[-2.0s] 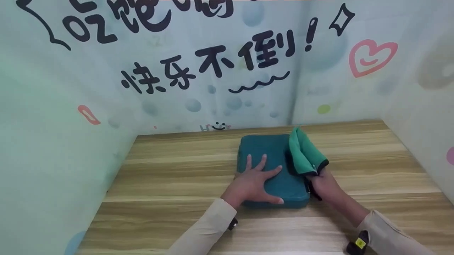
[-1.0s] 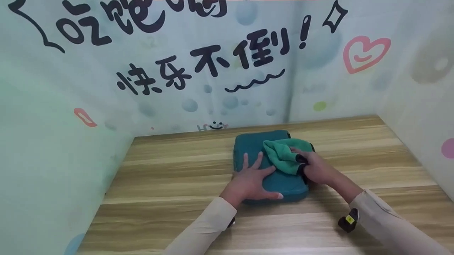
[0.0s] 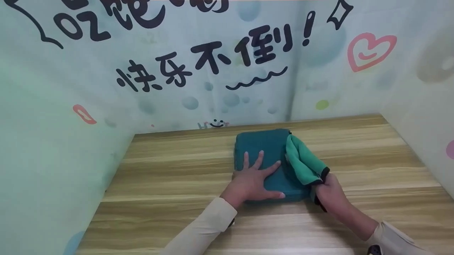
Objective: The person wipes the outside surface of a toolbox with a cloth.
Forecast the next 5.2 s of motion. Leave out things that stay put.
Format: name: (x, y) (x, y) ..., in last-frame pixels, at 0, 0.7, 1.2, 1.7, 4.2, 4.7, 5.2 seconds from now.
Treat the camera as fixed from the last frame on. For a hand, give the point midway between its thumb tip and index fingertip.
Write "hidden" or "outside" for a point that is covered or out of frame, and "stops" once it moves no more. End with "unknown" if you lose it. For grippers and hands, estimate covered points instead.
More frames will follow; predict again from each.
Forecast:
teal plastic toolbox: (272, 164) (271, 164) (271, 158) (270, 153) stops
green cloth with black trim: (305, 161) (308, 149) (308, 142) (308, 140) (300, 146) (305, 148) (311, 151)
left hand: (280, 173) (280, 173) (279, 165) (279, 159) stops
right hand: (311, 169) (305, 153) (305, 149) (304, 147) (301, 144) unknown

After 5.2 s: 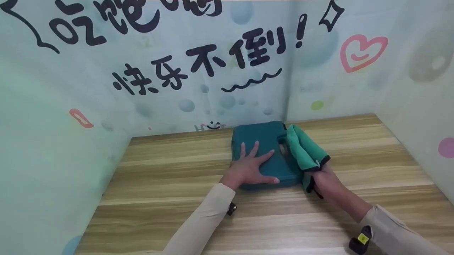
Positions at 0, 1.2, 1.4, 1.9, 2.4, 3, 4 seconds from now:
green cloth with black trim: (306, 151) (322, 146) (322, 146) (322, 147) (322, 147) (323, 147) (328, 143)
left hand: (274, 160) (241, 150) (244, 153) (244, 154) (242, 153) (241, 152) (244, 146)
right hand: (299, 141) (319, 143) (318, 144) (318, 146) (318, 145) (319, 145) (323, 137)

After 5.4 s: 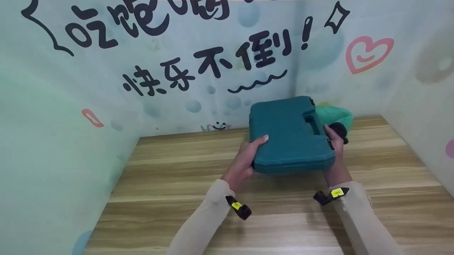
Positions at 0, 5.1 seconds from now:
teal plastic toolbox: (290, 135) (285, 125)
green cloth with black trim: (335, 120) (332, 148)
left hand: (260, 131) (255, 120)
right hand: (321, 120) (315, 132)

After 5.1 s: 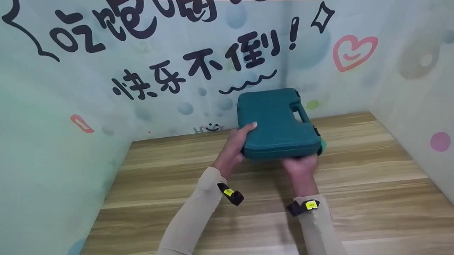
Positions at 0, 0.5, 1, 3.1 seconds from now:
green cloth with black trim: (323, 145) (318, 149) (314, 153) hidden

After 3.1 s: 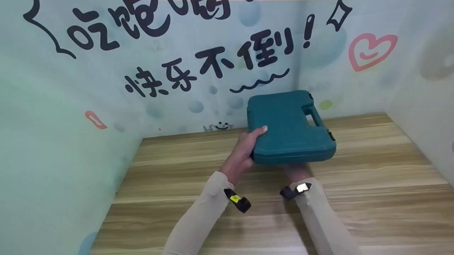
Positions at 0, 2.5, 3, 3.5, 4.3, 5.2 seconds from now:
teal plastic toolbox: (289, 127) (293, 128) (285, 122) (277, 130) (268, 152) (270, 162)
green cloth with black trim: hidden hidden hidden hidden (385, 106) (346, 154)
left hand: (260, 123) (263, 125) (254, 119) (249, 126) (243, 147) (245, 157)

